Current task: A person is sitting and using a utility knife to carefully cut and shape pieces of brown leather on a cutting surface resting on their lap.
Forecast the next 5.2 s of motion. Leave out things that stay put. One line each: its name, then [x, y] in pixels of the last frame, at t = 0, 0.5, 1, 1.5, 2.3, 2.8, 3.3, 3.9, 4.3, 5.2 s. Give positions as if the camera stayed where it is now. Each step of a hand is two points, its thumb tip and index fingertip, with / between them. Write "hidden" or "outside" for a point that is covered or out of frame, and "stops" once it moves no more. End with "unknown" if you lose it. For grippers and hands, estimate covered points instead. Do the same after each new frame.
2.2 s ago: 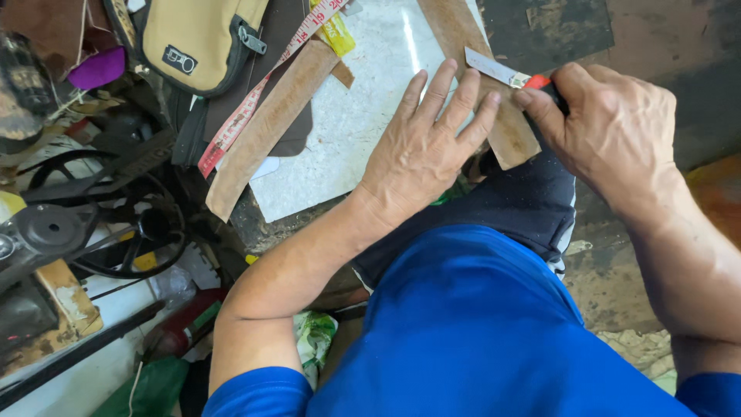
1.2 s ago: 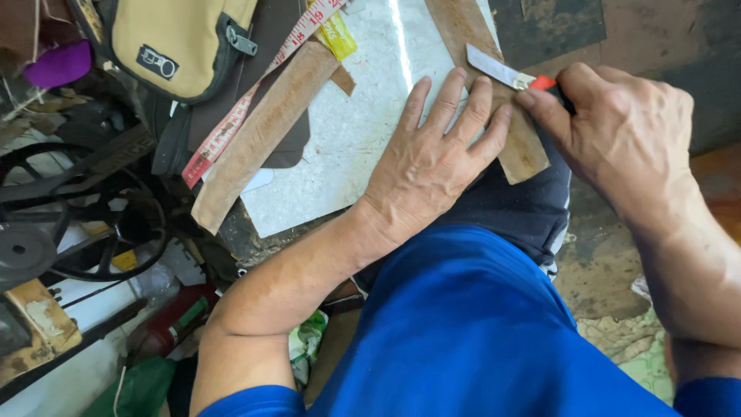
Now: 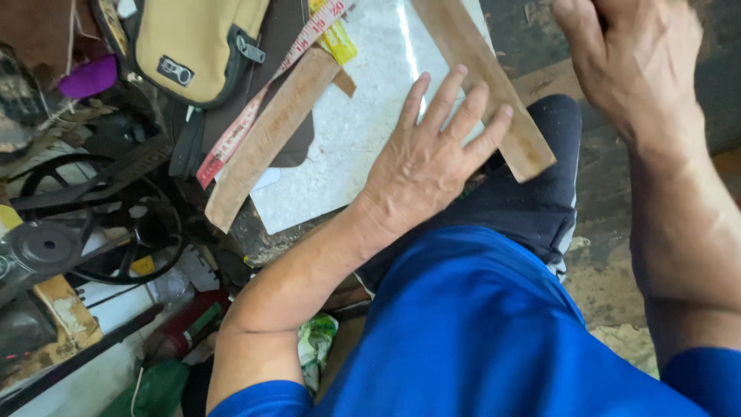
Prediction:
orange and black utility knife: [545, 78] [572, 102] [572, 122] [571, 128] [547, 101] [537, 88] [538, 78] [536, 73] [538, 76] [530, 58]
brown leather strip: [478, 67] [485, 91] [478, 91] [475, 95] [487, 88] [484, 91] [483, 86] [486, 87] [487, 89] [483, 80]
left hand: [464, 133]/[504, 107] [465, 55]/[506, 24] [451, 72]/[476, 56] [480, 66]/[469, 69] [488, 159]/[492, 101] [488, 145]/[492, 99] [485, 138]/[489, 100] [482, 138]/[495, 103] [479, 126]/[495, 101] [477, 134]/[494, 101]
right hand: outside/[593, 28] [518, 136]/[536, 127] [533, 142]/[545, 135] [527, 146]/[538, 142] [537, 106]/[583, 127] [518, 95]/[571, 108] [519, 83]/[576, 102] [517, 81]/[574, 97] [515, 81]/[572, 97] [507, 67]/[574, 84]

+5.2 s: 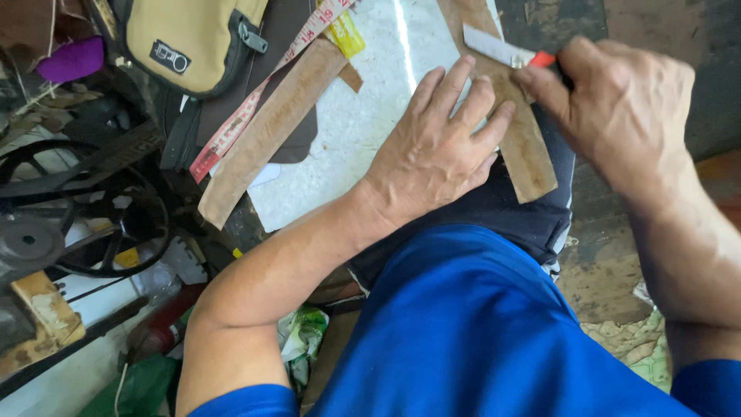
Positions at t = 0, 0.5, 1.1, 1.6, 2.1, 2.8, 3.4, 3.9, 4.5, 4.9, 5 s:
orange and black utility knife: [542, 60] [599, 115] [625, 150] [623, 149] [593, 117] [553, 131] [552, 117] [546, 107] [553, 110] [553, 104] [550, 100]
brown leather strip: [498, 81] [490, 81] [524, 138] [502, 109] [463, 63] [474, 70] [472, 62] [467, 60] [466, 58] stops
left hand: [488, 137]/[508, 103] [519, 160]/[496, 88] [540, 121]/[536, 124] [472, 78]/[480, 72] [453, 42]/[446, 62] [473, 151]/[502, 127] [478, 145]/[510, 120] [474, 140]/[509, 119] [476, 138]/[509, 118] stops
right hand: [518, 68]/[585, 88] [543, 151]/[552, 141] [545, 155]/[562, 169] [546, 157]/[557, 161] [548, 133]/[551, 146] [537, 138]/[583, 149] [535, 122]/[586, 138] [530, 116]/[587, 133] [535, 115]/[595, 132] [536, 110]/[594, 130] [531, 104]/[589, 121]

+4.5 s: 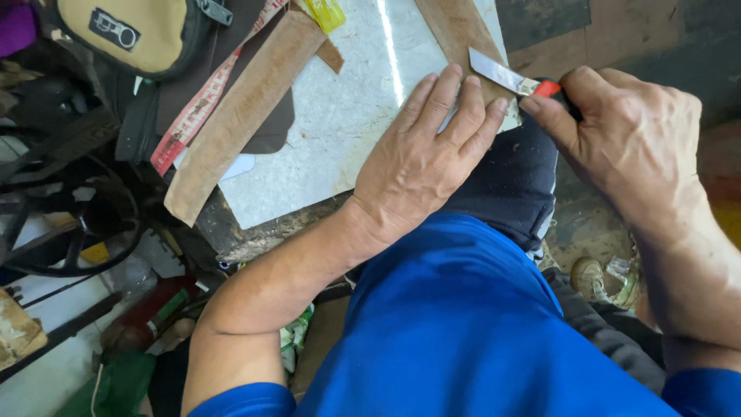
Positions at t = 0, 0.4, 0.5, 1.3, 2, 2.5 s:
orange and black utility knife: [546, 89] [546, 84] [543, 79] [579, 47] [568, 78] [607, 72]
brown leather strip: [459, 30] [459, 27] [458, 24] [462, 29] [478, 74] [492, 64]
left hand: [468, 120]/[504, 98] [466, 117]/[504, 96] [469, 115]/[506, 96] [484, 166]/[511, 100] [457, 45]/[464, 53] [471, 36]/[476, 36]
right hand: [527, 95]/[588, 113] [528, 90]/[588, 111] [524, 83]/[582, 101] [517, 74]/[530, 73] [511, 96]/[517, 104] [526, 104]/[540, 105]

